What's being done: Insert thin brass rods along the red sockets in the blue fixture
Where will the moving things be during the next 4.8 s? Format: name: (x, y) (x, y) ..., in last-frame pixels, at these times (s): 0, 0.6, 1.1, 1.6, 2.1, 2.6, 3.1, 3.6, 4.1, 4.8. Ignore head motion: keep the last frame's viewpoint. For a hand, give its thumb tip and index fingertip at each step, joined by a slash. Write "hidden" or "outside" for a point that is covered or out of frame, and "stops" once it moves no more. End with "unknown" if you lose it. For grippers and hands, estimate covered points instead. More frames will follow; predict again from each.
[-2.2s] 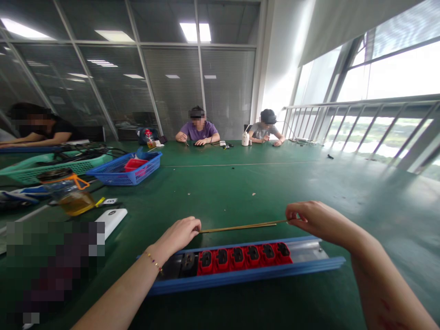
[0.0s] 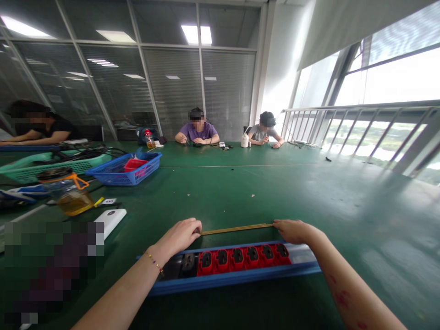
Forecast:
thin brass rod: (234, 228) (230, 228) (229, 234) (232, 230) (232, 248) (233, 249) (234, 249) (234, 248) (234, 248) (234, 241)
thin brass rod: (235, 229) (231, 230) (229, 234) (232, 231) (232, 250) stops
thin brass rod: (237, 230) (232, 231) (229, 235) (232, 233) (232, 252) (233, 254) stops
left hand: (200, 234)/(199, 236) (194, 234)/(198, 234) (188, 235)/(194, 238) (188, 236)/(190, 238) (188, 258)/(190, 254) (190, 258)/(190, 254) (190, 260)/(190, 255) (192, 255)/(184, 259) (191, 252)/(188, 251) (197, 238)/(193, 244)
right hand: (281, 232)/(271, 225) (268, 229)/(261, 220) (268, 231)/(261, 230) (280, 234)/(276, 235) (279, 247)/(279, 243) (279, 248)/(280, 245) (281, 251)/(283, 245) (281, 251)/(281, 243) (280, 251)/(275, 239) (273, 244)/(266, 241)

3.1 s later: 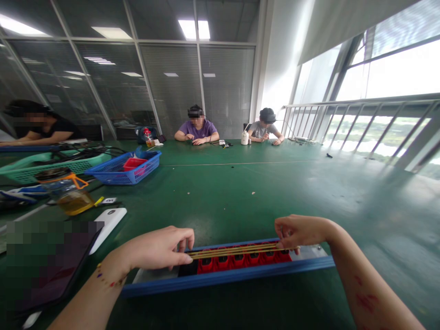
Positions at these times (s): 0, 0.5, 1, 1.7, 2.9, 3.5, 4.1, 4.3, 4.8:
thin brass rod: (234, 247) (234, 246) (234, 246) (234, 239) (228, 223) (229, 225) stops
thin brass rod: (234, 250) (234, 250) (234, 250) (234, 251) (230, 253) (254, 219) (235, 231) (229, 230) (231, 229)
left hand: (190, 259)/(190, 254) (192, 254)/(184, 257) (191, 251)/(188, 250) (196, 236)/(193, 243) (195, 226)/(195, 230) (196, 230)/(197, 233) (203, 231)/(200, 234) (201, 234)/(199, 235) (199, 233)/(200, 234)
right hand: (282, 248)/(284, 242) (282, 249)/(282, 240) (281, 249)/(276, 237) (274, 241)/(266, 238) (267, 245)/(264, 252) (300, 218)/(300, 222) (272, 226)/(264, 232) (266, 227)/(255, 233) (268, 229)/(260, 230)

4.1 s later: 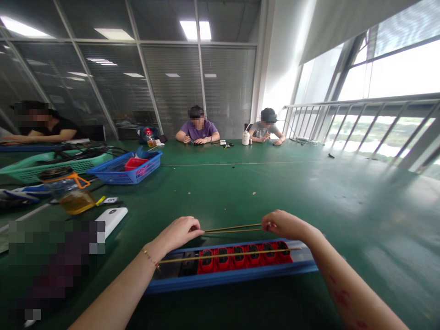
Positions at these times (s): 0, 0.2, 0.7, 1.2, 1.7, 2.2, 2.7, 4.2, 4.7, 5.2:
thin brass rod: (229, 227) (228, 228) (230, 227) (230, 228) (233, 228) (232, 227) (235, 228) (233, 220) (235, 243) (234, 247)
thin brass rod: (235, 231) (230, 230) (231, 229) (232, 230) (236, 229) (234, 229) (237, 229) (233, 222) (235, 245) (234, 249)
thin brass rod: (231, 255) (231, 255) (231, 255) (225, 252) (251, 232) (236, 231) (239, 231) (233, 223) (235, 247) (234, 252)
left hand: (204, 231)/(200, 234) (202, 234)/(200, 235) (199, 233)/(200, 234) (199, 233)/(200, 234) (200, 232)/(200, 234) (200, 234)/(199, 234) (200, 234)/(200, 235) (193, 226)/(194, 230) (192, 250)/(193, 247) (189, 255)/(187, 252)
right hand: (273, 227)/(265, 233) (267, 228)/(256, 234) (269, 230)/(261, 231) (270, 240)/(267, 247) (292, 223)/(288, 226) (270, 222)/(261, 221) (287, 232)/(274, 226) (276, 225)/(271, 227) (286, 244)/(288, 244) (281, 247)/(284, 244)

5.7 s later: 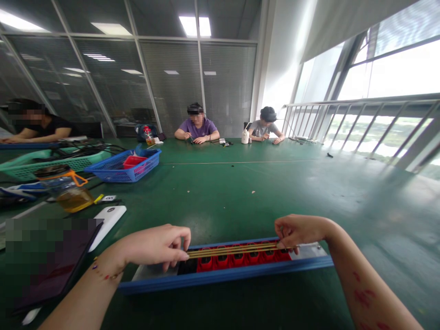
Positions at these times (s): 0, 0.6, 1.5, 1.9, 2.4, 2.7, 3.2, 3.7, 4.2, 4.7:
thin brass rod: (232, 245) (232, 246) (238, 223) (231, 209) (229, 221) stops
thin brass rod: (232, 248) (232, 249) (230, 251) (230, 251) (230, 251) (230, 252) (248, 218) (230, 227) stops
left hand: (188, 255)/(187, 253) (184, 254)/(179, 259) (188, 217)/(189, 216) (191, 208)/(192, 211) (192, 223)/(192, 227) (190, 227)/(192, 230) (189, 227)/(192, 230) (190, 225)/(193, 229) (192, 228)/(193, 231) (192, 228)/(194, 231)
right hand: (282, 249)/(284, 242) (281, 248)/(281, 239) (280, 226)/(269, 207) (277, 234)/(270, 234) (274, 241)/(265, 246) (275, 241)/(267, 245) (300, 219)/(290, 219) (271, 223)/(264, 224) (266, 218)/(262, 219) (273, 249)/(266, 251)

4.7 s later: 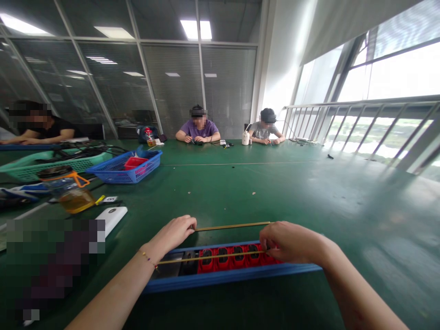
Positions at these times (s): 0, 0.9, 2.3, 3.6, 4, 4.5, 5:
thin brass rod: (230, 255) (236, 233) (234, 229) (227, 229) (227, 229) (227, 229) (227, 225)
left hand: (193, 230)/(194, 232) (200, 227)/(193, 233) (193, 231)/(189, 231) (190, 229)/(182, 229) (189, 230)/(183, 230) (187, 230)/(191, 232) (186, 227)/(189, 229)
right hand: (274, 250)/(267, 253) (276, 225)/(272, 228) (272, 228)/(270, 222) (263, 228)/(258, 223) (265, 228)/(262, 225) (265, 224)/(258, 224) (269, 224)/(264, 226)

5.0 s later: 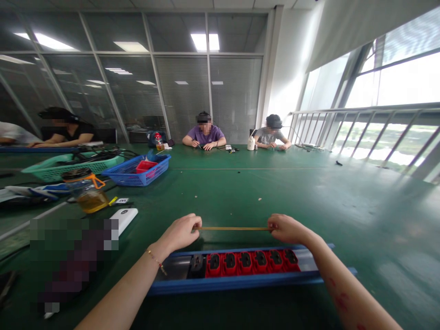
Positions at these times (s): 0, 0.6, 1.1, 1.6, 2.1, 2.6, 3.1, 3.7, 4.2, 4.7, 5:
thin brass rod: (235, 228) (240, 230) (240, 250) (238, 254) (238, 255) (238, 254) (238, 253) (240, 240) (239, 226) (234, 225) (233, 228)
thin brass rod: (235, 229) (240, 231) (240, 252) (238, 257) stops
thin brass rod: (235, 230) (240, 233) (240, 254) (238, 260) stops
left hand: (195, 231)/(198, 232) (204, 231)/(202, 237) (200, 253)/(195, 259) (196, 259)/(191, 260) (195, 264)/(193, 259) (199, 261)/(195, 258) (196, 257)/(189, 262) (195, 229)/(196, 230) (186, 215)/(186, 211) (195, 225)/(196, 229) (191, 232)/(195, 234)
right hand: (277, 232)/(272, 232) (280, 233)/(280, 238) (288, 261)/(287, 259) (282, 255)/(285, 256) (282, 255)/(284, 252) (284, 255)/(286, 251) (285, 260)/(286, 251) (290, 256)/(285, 242) (302, 249)/(299, 241) (288, 254)/(283, 259) (289, 251)/(283, 257)

